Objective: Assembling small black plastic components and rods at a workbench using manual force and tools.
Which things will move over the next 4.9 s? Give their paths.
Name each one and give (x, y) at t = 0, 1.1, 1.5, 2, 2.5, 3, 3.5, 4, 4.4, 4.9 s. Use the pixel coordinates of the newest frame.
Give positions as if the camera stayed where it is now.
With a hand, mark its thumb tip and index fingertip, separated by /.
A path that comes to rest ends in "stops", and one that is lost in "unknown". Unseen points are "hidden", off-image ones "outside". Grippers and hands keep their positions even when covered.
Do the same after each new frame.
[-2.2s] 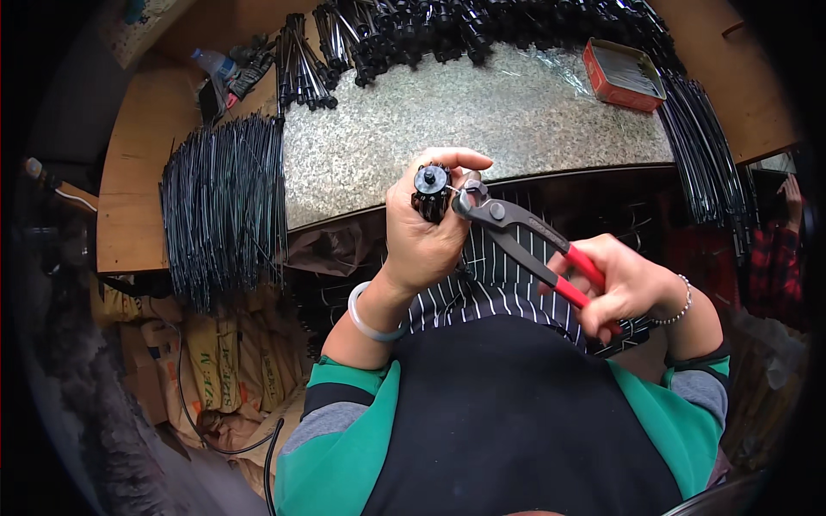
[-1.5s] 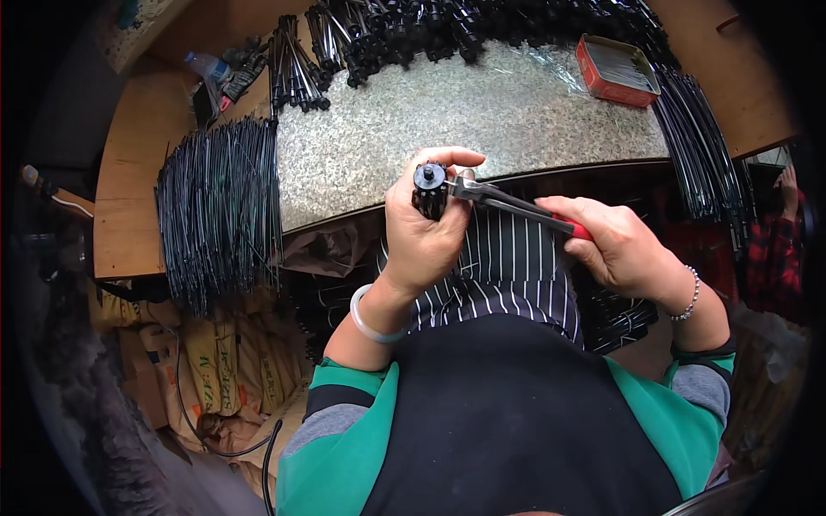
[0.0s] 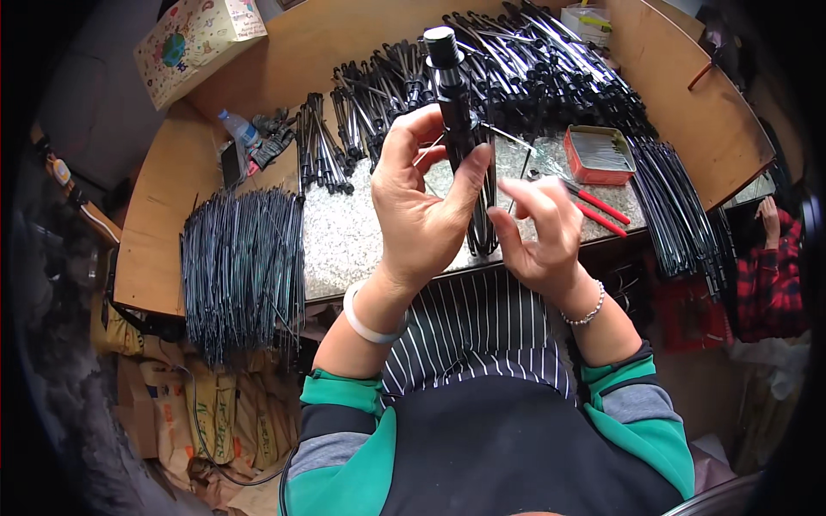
black umbrella frame with ribs: (466, 148) (465, 142) (470, 150) (470, 158) (464, 159) (471, 136) (481, 152) stops
left hand: (479, 153)/(448, 112) (475, 148)/(455, 98) (476, 160)/(458, 112) (481, 173)/(457, 128) (479, 169)/(439, 142) (468, 152)/(418, 92) (479, 163)/(457, 74) (498, 173)/(494, 120) (494, 152)/(488, 101) (490, 151)/(489, 94)
right hand: (492, 209)/(519, 165) (477, 177)/(491, 157) (491, 185)/(499, 166) (480, 203)/(493, 164) (477, 196)/(486, 166) (481, 174)/(487, 131) (491, 187)/(468, 150) (483, 213)/(482, 185) (487, 193)/(492, 173) (481, 204)/(485, 181)

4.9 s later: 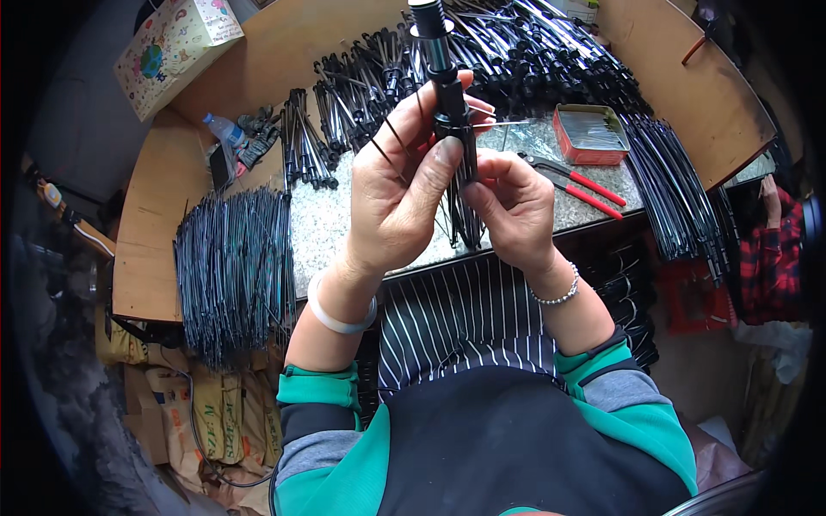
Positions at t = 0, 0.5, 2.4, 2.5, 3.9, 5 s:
red-handled pincers: (572, 183) (572, 183) (572, 183) (572, 183) (501, 258) (487, 306)
black umbrella frame with ribs: (457, 139) (456, 137) (424, 246) (434, 251) (415, 264) (410, 287)
left hand: (457, 137)/(454, 75) (449, 133)/(454, 76) (474, 233)/(471, 204) (482, 246)/(478, 221) (445, 249)/(452, 230) (450, 283)/(460, 257)
right hand: (459, 193)/(463, 168) (462, 189)/(461, 166) (461, 274)/(482, 200) (459, 278)/(474, 213) (545, 282)/(550, 260) (528, 352)/(508, 296)

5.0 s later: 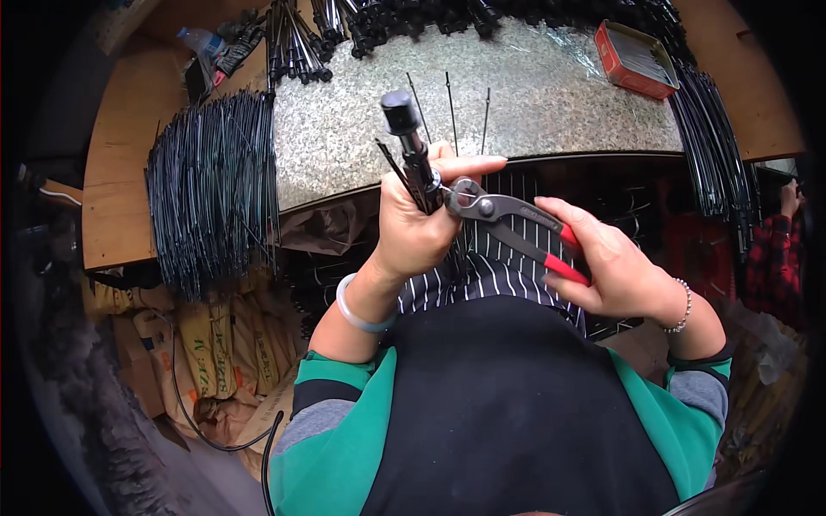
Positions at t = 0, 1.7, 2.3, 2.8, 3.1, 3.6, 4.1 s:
red-handled pincers: (520, 227) (534, 77) stops
left hand: (484, 192)/(494, 161) (529, 171)/(575, 134) unknown
right hand: (561, 289)/(545, 218) (687, 136)/(698, 96) (699, 103)/(703, 77) (558, 82)/(568, 66) (447, 43)/(463, 29) outside unknown

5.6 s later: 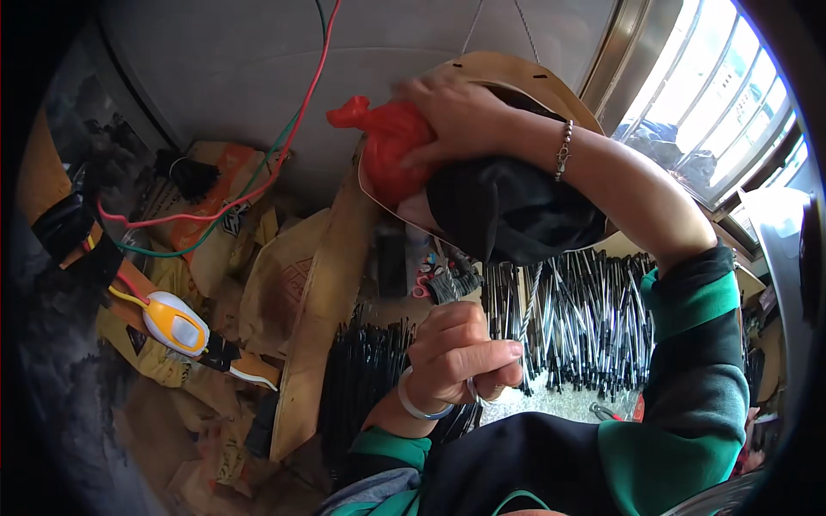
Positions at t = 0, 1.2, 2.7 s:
cartoon-printed paper gift bag: (480, 161) (473, 164) (470, 125)
black cloth: (510, 206) (549, 197) (534, 49)
knotted red plastic bag: (392, 144) (404, 171) hidden
flat white printed packet: (418, 210) (418, 210) (662, 264)
left hand: (526, 379)/(505, 349) (555, 366)/(540, 341) outside
right hand: (403, 131)/(400, 88) (459, 174)/(456, 150) (677, 281)/(689, 262)

